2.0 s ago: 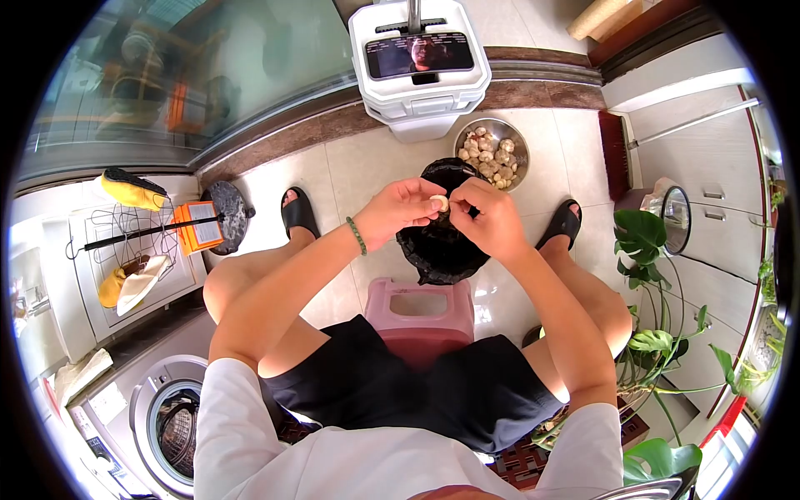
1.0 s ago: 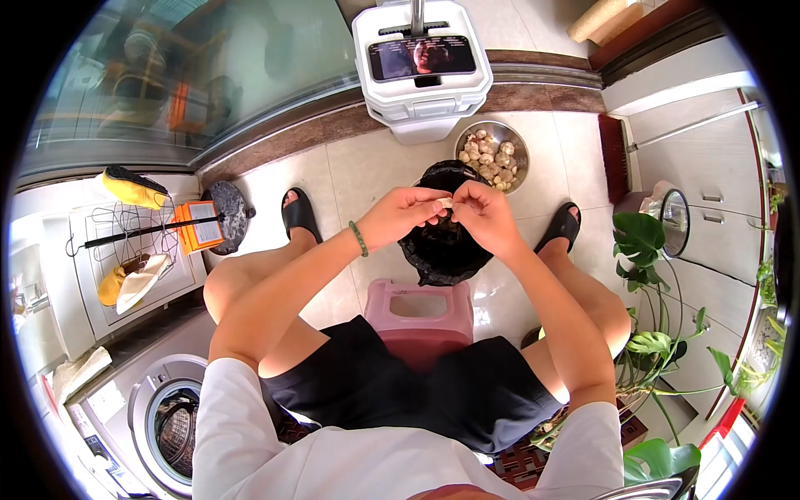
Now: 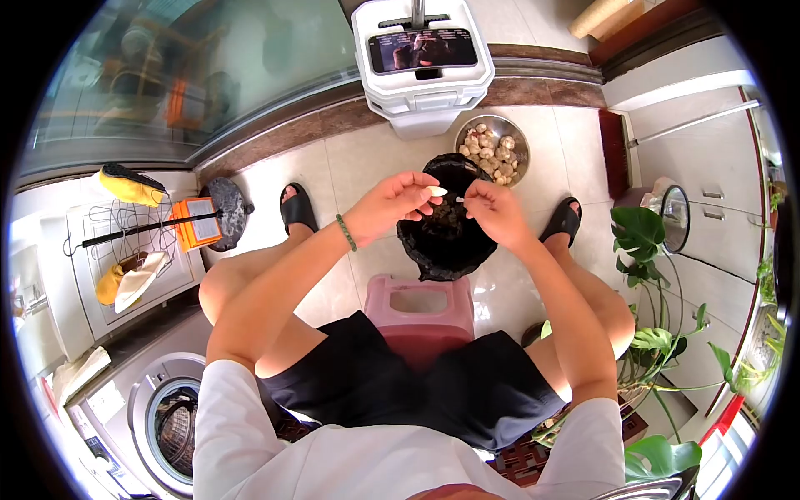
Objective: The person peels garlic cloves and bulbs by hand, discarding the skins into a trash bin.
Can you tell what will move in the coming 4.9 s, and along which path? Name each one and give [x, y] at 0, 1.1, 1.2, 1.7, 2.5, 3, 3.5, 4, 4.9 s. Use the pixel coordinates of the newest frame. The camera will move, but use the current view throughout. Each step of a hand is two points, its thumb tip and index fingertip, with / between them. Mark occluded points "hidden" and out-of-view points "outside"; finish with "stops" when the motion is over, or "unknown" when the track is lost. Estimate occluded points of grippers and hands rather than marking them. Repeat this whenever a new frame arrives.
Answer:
pale garlic clove: [436, 191] [443, 198] [446, 197] [451, 192] [450, 197] [452, 197] [453, 193] [444, 176] [444, 191]
left hand: [428, 192]/[437, 190] [447, 207]/[453, 190] [447, 205]/[456, 192] [446, 195]/[457, 190] [447, 203]/[454, 199] [448, 203]/[456, 197] [446, 198]/[456, 191] [431, 180]/[449, 170] [442, 193]/[449, 196]
right hand: [468, 204]/[470, 207] [449, 195]/[462, 209] [451, 191]/[464, 206] [455, 179]/[467, 197] [453, 183]/[457, 201] [454, 182]/[460, 203] [458, 181]/[461, 197] [464, 174]/[464, 200] [456, 196]/[460, 211]

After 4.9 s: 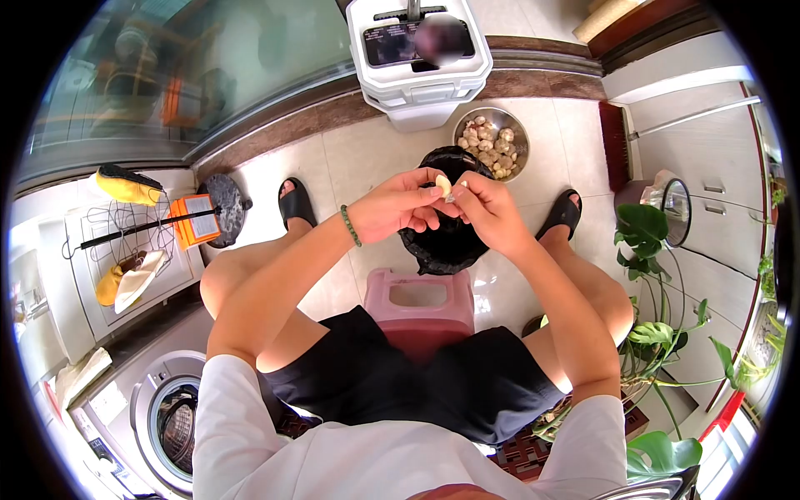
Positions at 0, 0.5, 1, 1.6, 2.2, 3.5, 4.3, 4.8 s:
pale garlic clove: [442, 185] [432, 175] [420, 170] [425, 171] [436, 186] [434, 201] [445, 196] [446, 188]
left hand: [440, 187]/[448, 190] [428, 177]/[437, 175] [420, 168]/[429, 165] [425, 168]/[435, 168] [441, 187]/[447, 190] [444, 205]/[435, 209] [438, 193]/[442, 194] [434, 184]/[439, 188]
right hand: [454, 190]/[459, 205] [469, 178]/[476, 190] [464, 218]/[465, 221] [461, 221]/[468, 218] [452, 200]/[454, 193] [446, 211]/[453, 195] [453, 206]/[449, 193] [454, 198]/[452, 186]

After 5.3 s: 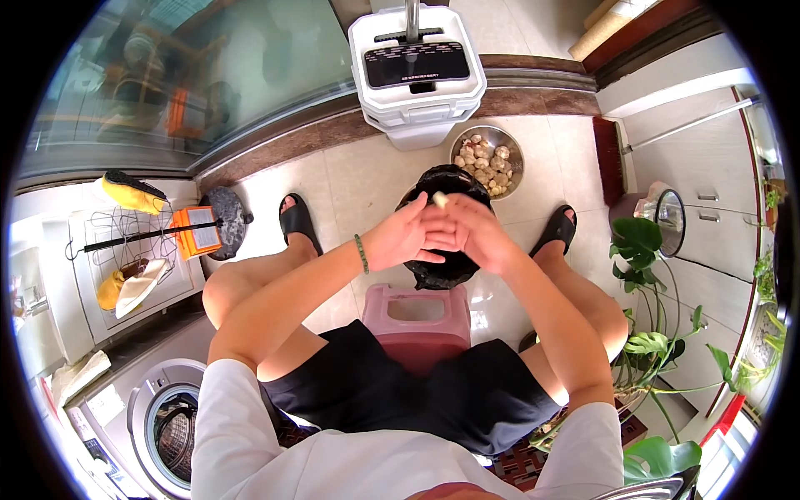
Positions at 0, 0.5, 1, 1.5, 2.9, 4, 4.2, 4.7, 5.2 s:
pale garlic clove: [440, 199] [470, 186] [505, 197] hidden hidden hidden hidden hidden hidden
left hand: [423, 194]/[454, 218] [423, 207]/[428, 209] [430, 236]/[436, 233] [445, 207]/[466, 206] [458, 270]/[483, 271] [446, 264]/[447, 231] [445, 265]/[446, 232] [445, 265]/[446, 233] [450, 226]/[446, 203]
right hand: [448, 203]/[439, 205] [470, 191]/[470, 188] [503, 199]/[507, 197] [461, 221]/[462, 192] [466, 269]/[474, 240] [472, 177]/[475, 170] [473, 175]/[474, 168] [497, 160]/[502, 161] [488, 174]/[496, 180]

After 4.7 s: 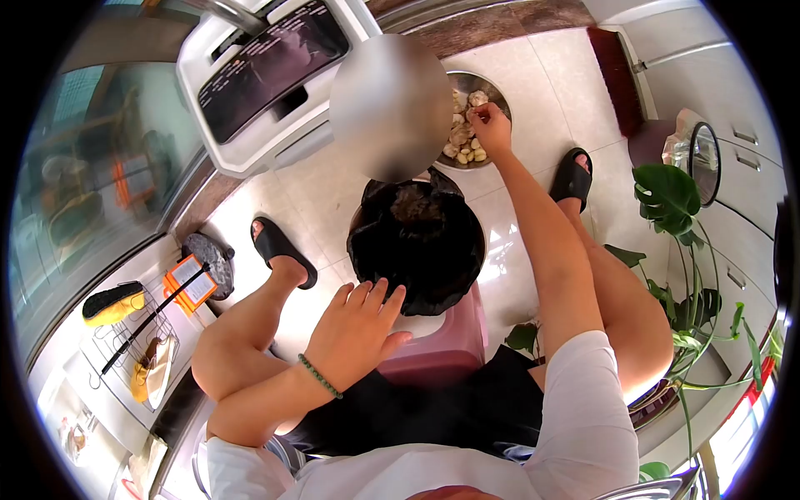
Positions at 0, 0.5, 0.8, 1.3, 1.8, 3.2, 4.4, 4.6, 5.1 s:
tan-skinned garlic clove: [476, 112] [444, 187] [406, 312] [368, 284] [356, 305] outside hidden hidden [252, 409]
left hand: [405, 334]/[399, 289] [394, 300]/[384, 259] [391, 322]/[422, 305] [348, 283]/[377, 271] [336, 303]/[369, 280] outside outside outside [260, 431]/[246, 392]
right hand: [471, 116]/[479, 115] [437, 197]/[454, 199] [407, 305]/[424, 306] [381, 292]/[384, 286] [372, 317]/[369, 310] [411, 321]/[410, 307] [381, 352]/[382, 351] [379, 353]/[380, 350] [395, 334]/[396, 331]

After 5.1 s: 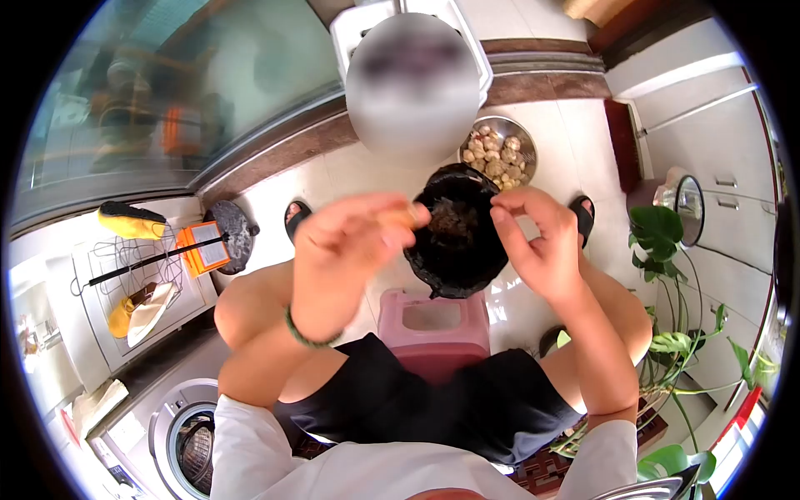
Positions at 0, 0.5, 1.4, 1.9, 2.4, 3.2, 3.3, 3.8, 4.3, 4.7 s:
tan-skinned garlic clove: [400, 217] [388, 190] [427, 197] [453, 214] [455, 220] [452, 224] [453, 226] [458, 232] [465, 222] [460, 217]
left hand: [396, 244]/[399, 203] [385, 199]/[383, 172] [423, 200]/[428, 181] [444, 214]/[451, 202] [452, 228]/[455, 217] [452, 231]/[460, 218] [452, 235]/[462, 222] [450, 229]/[464, 230] [459, 229]/[473, 221] [456, 223]/[466, 215]
right hand: [498, 211]/[501, 207] [530, 202]/[535, 193] [516, 194]/[519, 189] [479, 230]/[479, 222] [471, 235]/[476, 235] [462, 238]/[465, 236] [461, 240]/[465, 237] [488, 233]/[491, 233] [477, 225]/[479, 217] [483, 219]/[483, 215]

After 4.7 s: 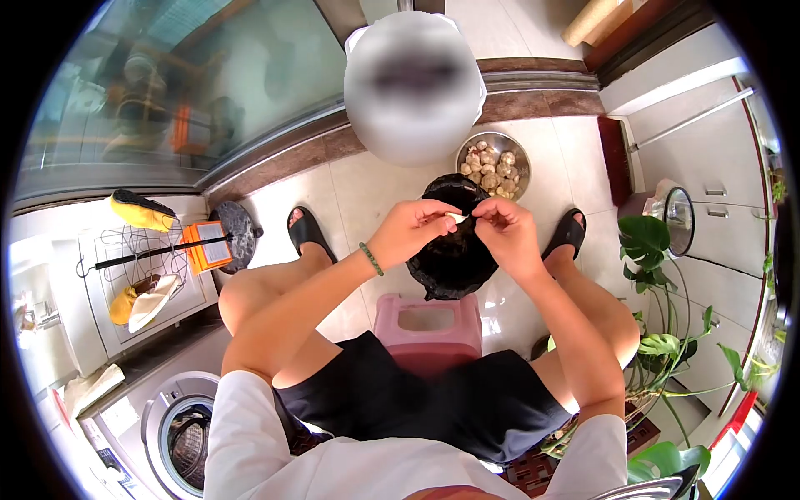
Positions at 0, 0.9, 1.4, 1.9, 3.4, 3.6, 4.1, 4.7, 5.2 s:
tan-skinned garlic clove: [454, 217] [449, 225] [454, 231] [457, 231] [456, 231] [454, 227] [455, 221] [455, 233] [452, 238]
left hand: [450, 222]/[460, 216] [445, 229]/[448, 221] [449, 239]/[449, 233] [450, 237]/[453, 230] [451, 237]/[457, 223] [449, 231]/[456, 220] [442, 212]/[453, 213] [444, 221]/[455, 225] [453, 230]/[461, 229]
right hand: [475, 220]/[475, 217] [458, 229]/[458, 225] [459, 236]/[461, 232] [461, 233]/[464, 233] [463, 232]/[468, 237] [463, 228]/[468, 233] [467, 228]/[469, 230] [471, 227]/[477, 230] [485, 229]/[489, 230]

